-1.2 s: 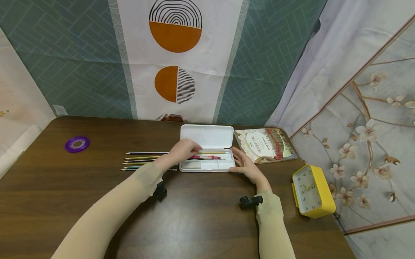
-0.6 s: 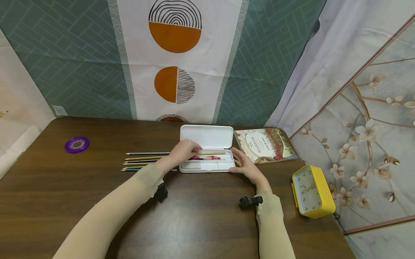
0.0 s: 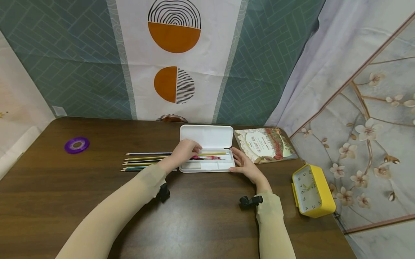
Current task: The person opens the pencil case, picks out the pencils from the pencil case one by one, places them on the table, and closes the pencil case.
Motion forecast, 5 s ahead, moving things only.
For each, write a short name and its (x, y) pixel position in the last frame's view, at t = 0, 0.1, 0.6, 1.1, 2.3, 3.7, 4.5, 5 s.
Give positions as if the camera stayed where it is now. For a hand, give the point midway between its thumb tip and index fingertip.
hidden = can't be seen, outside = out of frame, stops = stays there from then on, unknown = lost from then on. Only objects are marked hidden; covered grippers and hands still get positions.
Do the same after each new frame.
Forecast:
yellow pencil: (204, 154) (203, 154) (204, 154) (203, 153) (186, 151) (151, 170) (149, 173) (149, 174)
left hand: (198, 152) (197, 152) (198, 152) (198, 152) (172, 149) (137, 167) (137, 171) (137, 172)

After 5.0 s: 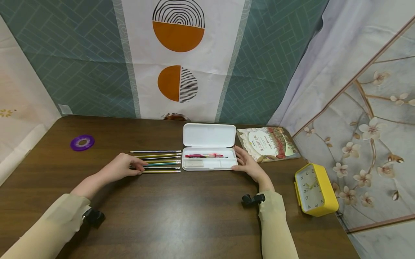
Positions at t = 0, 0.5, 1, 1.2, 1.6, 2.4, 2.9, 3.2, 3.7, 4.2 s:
left hand: (141, 169) (141, 169) (146, 166) (153, 154) (169, 130) (184, 126) (185, 128) (186, 131) (186, 139) (188, 150)

